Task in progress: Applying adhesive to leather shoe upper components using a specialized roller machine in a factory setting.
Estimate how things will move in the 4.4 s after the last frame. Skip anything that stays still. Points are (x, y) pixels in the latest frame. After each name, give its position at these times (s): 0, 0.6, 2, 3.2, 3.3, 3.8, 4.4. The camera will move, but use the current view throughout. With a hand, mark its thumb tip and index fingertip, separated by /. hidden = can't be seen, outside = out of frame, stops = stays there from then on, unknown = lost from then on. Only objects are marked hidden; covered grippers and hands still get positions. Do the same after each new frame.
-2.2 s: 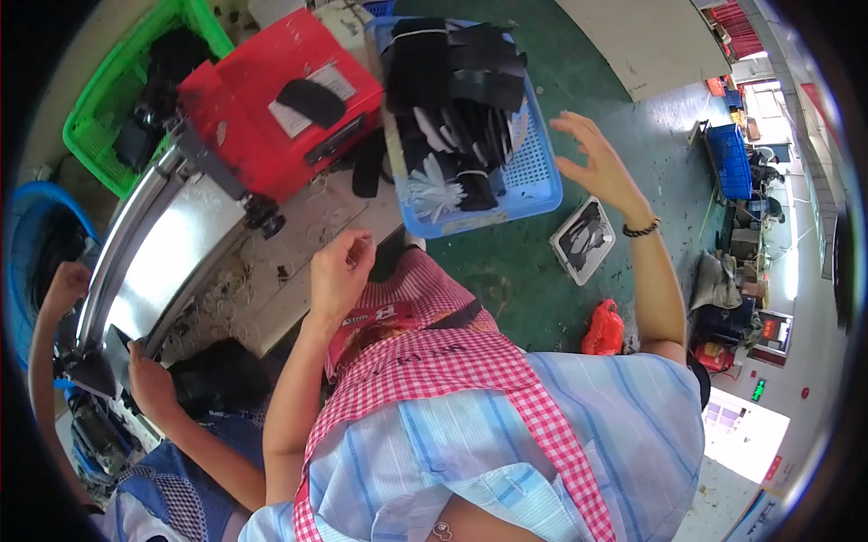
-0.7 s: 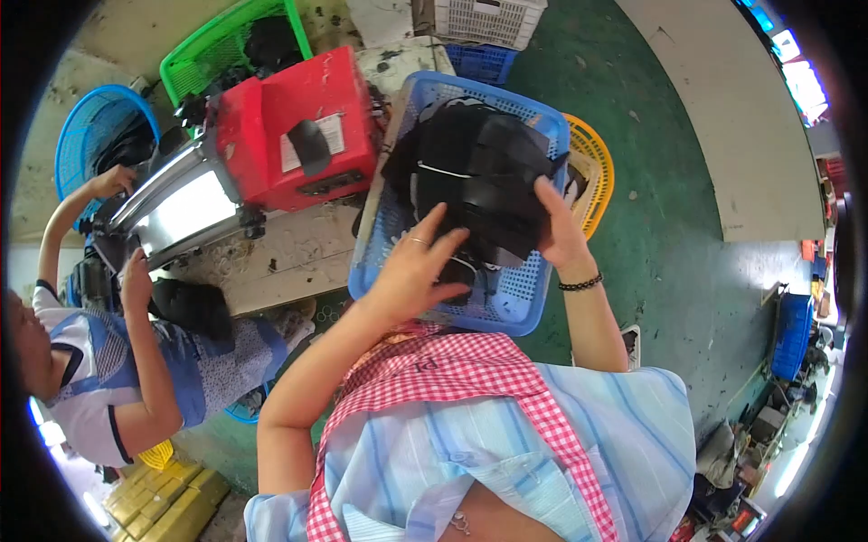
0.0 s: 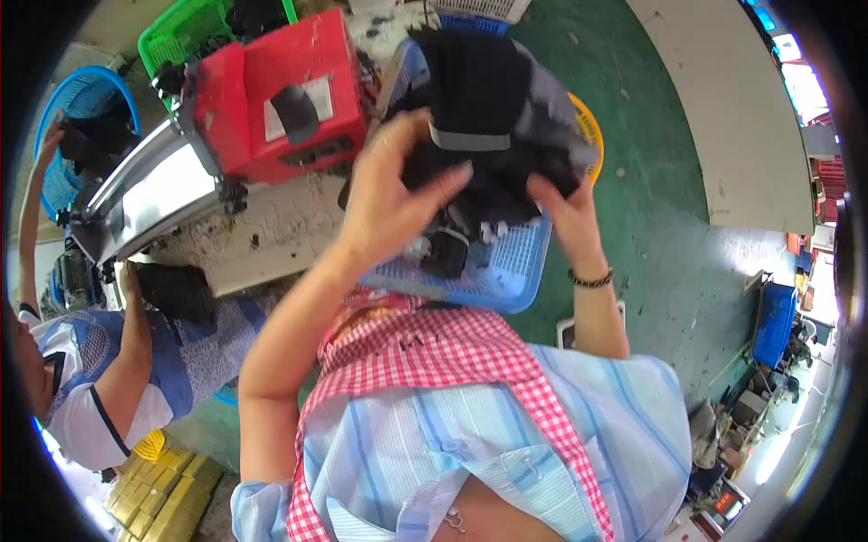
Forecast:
large banded bundle of black leather pieces: (481, 122) (430, 76) (430, 211) (428, 184) (428, 182) (430, 184) (461, 219)
left hand: (462, 176)/(437, 142) outside (411, 256)/(408, 223) (398, 289)/(403, 259) (399, 289)/(404, 259) (361, 269)/(366, 242) (458, 184)/(451, 201)
right hand: (532, 177)/(539, 152) (465, 262)/(438, 236) (458, 172)/(484, 106) (454, 225)/(451, 164) (451, 225)/(451, 157) (464, 245)/(437, 169) (455, 138)/(456, 162)

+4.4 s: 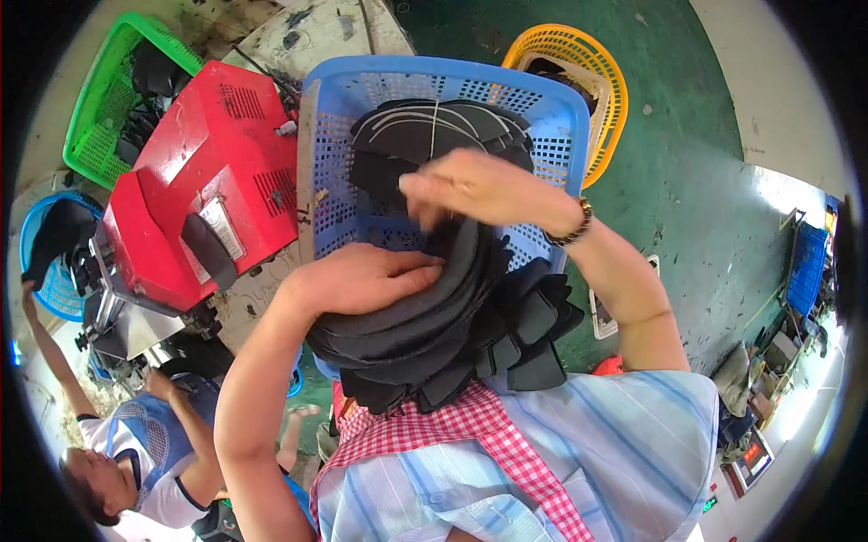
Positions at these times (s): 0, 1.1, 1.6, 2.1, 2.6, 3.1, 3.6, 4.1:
large banded bundle of black leather pieces: (434, 329) (432, 293) stops
stack of black leather shoe uppers: hidden (616, 78) (640, 225) (181, 423) (178, 393) (137, 403) (139, 393) (179, 401)
thin white rubber band: hidden (612, 110) (613, 276) (236, 460) (199, 444) (168, 407) (207, 400) hidden
left hand: (427, 272)/(429, 268) (416, 178)/(427, 194) (342, 261)/(373, 165) (185, 417)/(193, 396) (131, 401)/(131, 378) (115, 417)/(112, 385) (110, 402)/(107, 382) (173, 413)/(162, 374)
right hand: (408, 219)/(423, 230) (649, 86)/(623, 48) (674, 259)/(679, 156) (242, 456)/(229, 451) (245, 455)/(249, 452) (220, 479)/(211, 483) (266, 423)/(253, 421) (187, 417)/(174, 385)

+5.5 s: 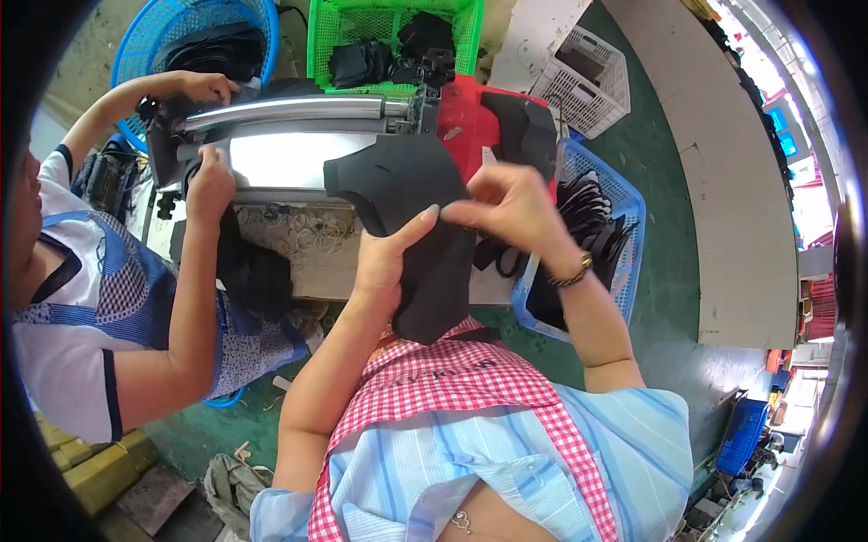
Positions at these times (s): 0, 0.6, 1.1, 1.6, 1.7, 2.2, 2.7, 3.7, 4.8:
stack of black leather shoe uppers: (418, 224) (415, 231) (432, 228) (409, 233) (410, 232) (416, 237) (395, 236) (399, 240) (404, 255)
black leather upper piece: hidden hidden (459, 236) (499, 226) (533, 159) (529, 141) hidden hidden hidden
black leather upper piece: hidden hidden hidden hidden hidden (439, 255) (542, 146) (516, 132) hidden
black leather upper piece: hidden hidden hidden hidden hidden hidden hidden (470, 215) (530, 128)
left hand: (430, 214)/(420, 193) (434, 218)/(424, 198) (441, 224)/(432, 201) (430, 223)/(419, 202) (423, 221)/(414, 201) (426, 224)/(418, 203) (401, 223)/(394, 206) (418, 229)/(413, 213) (416, 246)/(405, 222)
right hand: (465, 189)/(487, 183) (541, 125)/(551, 120) (467, 206)/(473, 209) (522, 174)/(522, 176) (551, 147)/(550, 149) (446, 209)/(469, 220) (564, 141)/(552, 135) (473, 211)/(464, 195) (498, 192)/(500, 159)

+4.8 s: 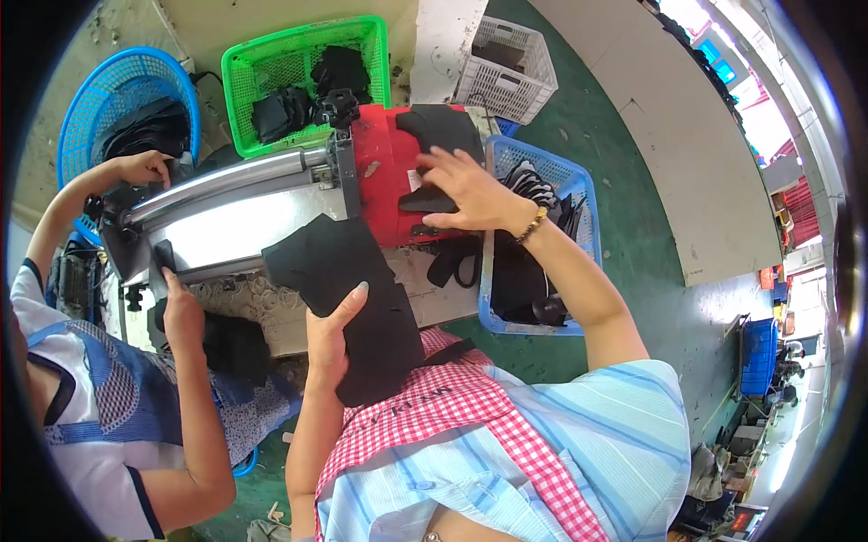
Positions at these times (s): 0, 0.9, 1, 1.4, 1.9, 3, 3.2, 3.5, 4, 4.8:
black leather upper piece: (445, 142) (423, 165) stops
left hand: (363, 290)/(349, 268) (379, 315)/(363, 283) (373, 321)/(356, 285) (364, 321)/(347, 282) (377, 322)/(361, 282) (371, 316)/(354, 278) (374, 318)/(356, 281) (380, 319)/(362, 281) (381, 319)/(363, 285) (379, 324)/(367, 287)
right hand: (433, 211)/(427, 179) (354, 244)/(363, 222) (353, 252)/(360, 235) (346, 245)/(345, 239) (344, 248)/(352, 246) (353, 255)/(351, 252) (366, 261)/(342, 255) (355, 276)/(356, 254) (353, 275)/(351, 262) (391, 296)/(365, 262)

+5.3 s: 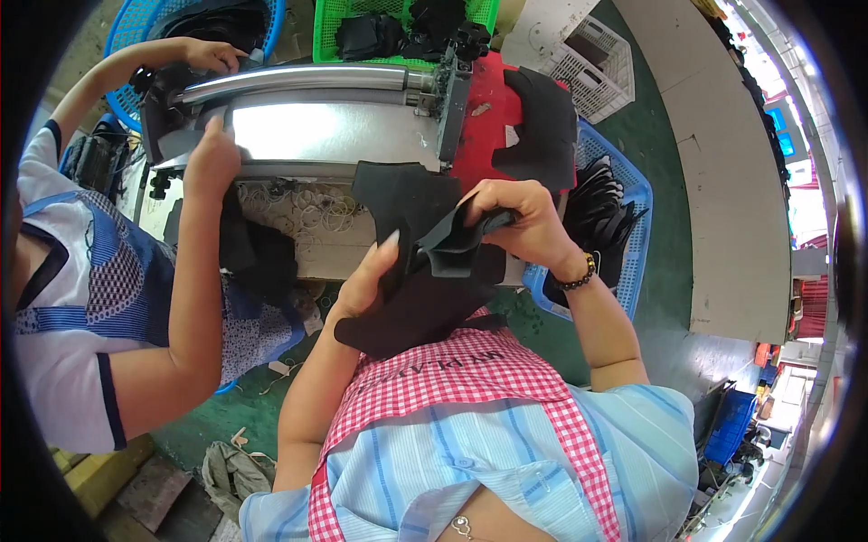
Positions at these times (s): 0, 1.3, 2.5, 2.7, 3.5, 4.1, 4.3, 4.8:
stack of black leather shoe uppers: (420, 260) (387, 233) (439, 198) (431, 213) (385, 214) (412, 212) (370, 217) (350, 205)
small batch of black leather upper pieces: (458, 244) (423, 210) (558, 125) (558, 125) hidden hidden hidden hidden
black leather upper piece: hidden hidden hidden (461, 233) (480, 203) (543, 132) stops
loose bunch of black leather pieces: hidden hidden hidden hidden hidden hidden (498, 200) (612, 188)
left hand: (411, 250)/(426, 226) (383, 212)/(386, 201) (457, 187)/(449, 175) (442, 197)/(442, 188) (412, 208)/(413, 195) (429, 203)/(413, 184) (406, 219)/(399, 203) (378, 190)/(376, 183)
right hand: (473, 242)/(473, 226) (417, 216)/(417, 193) (464, 203)/(478, 196) (485, 193)/(484, 202) (482, 180)/(472, 179) (457, 192)/(463, 190) (526, 172)/(525, 140) (606, 176)/(584, 159)

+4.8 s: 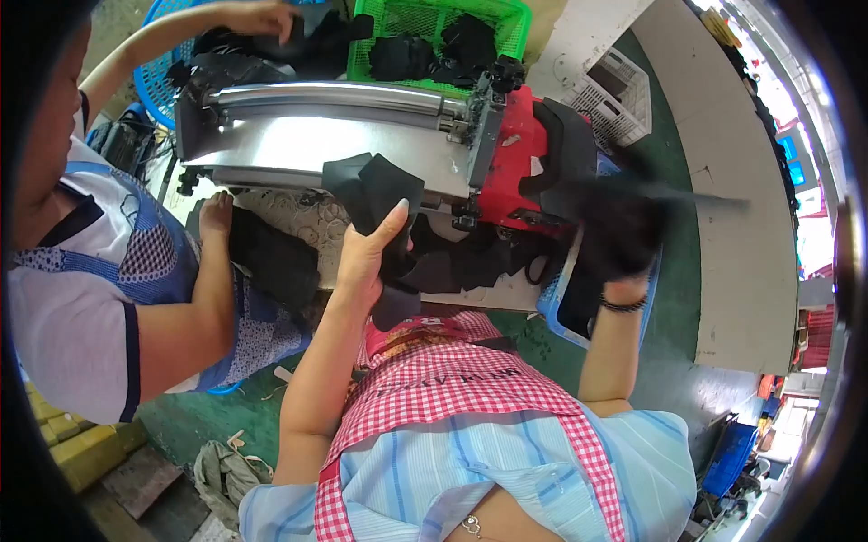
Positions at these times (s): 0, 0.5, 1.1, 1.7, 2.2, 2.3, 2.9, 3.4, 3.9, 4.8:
stack of black leather shoe uppers: (382, 220) (396, 218) (388, 211) (400, 219) (463, 241) (461, 242) (467, 246) (436, 231) (401, 319) (414, 277)
loose bunch of black leather pieces: (624, 217) (533, 176) (591, 205) (634, 228) (605, 188) (601, 184) (611, 167) hidden hidden hidden
left hand: (411, 207)/(407, 201) (417, 208)/(421, 205) (399, 201)/(406, 201) (388, 188)/(405, 195) (466, 241)/(466, 218) (463, 240)/(463, 216) (469, 254)/(460, 226) (435, 233)/(438, 213) (362, 321)/(397, 288) (400, 275)/(410, 255)
right hand: (619, 205)/(600, 189) (554, 211)/(542, 165) (613, 215)/(589, 173) (574, 221)/(568, 185) (616, 171)/(612, 185) (620, 172)/(620, 194) (628, 149)/(626, 156) (530, 162)/(536, 124) (430, 313)/(426, 298) (455, 220)/(455, 226)

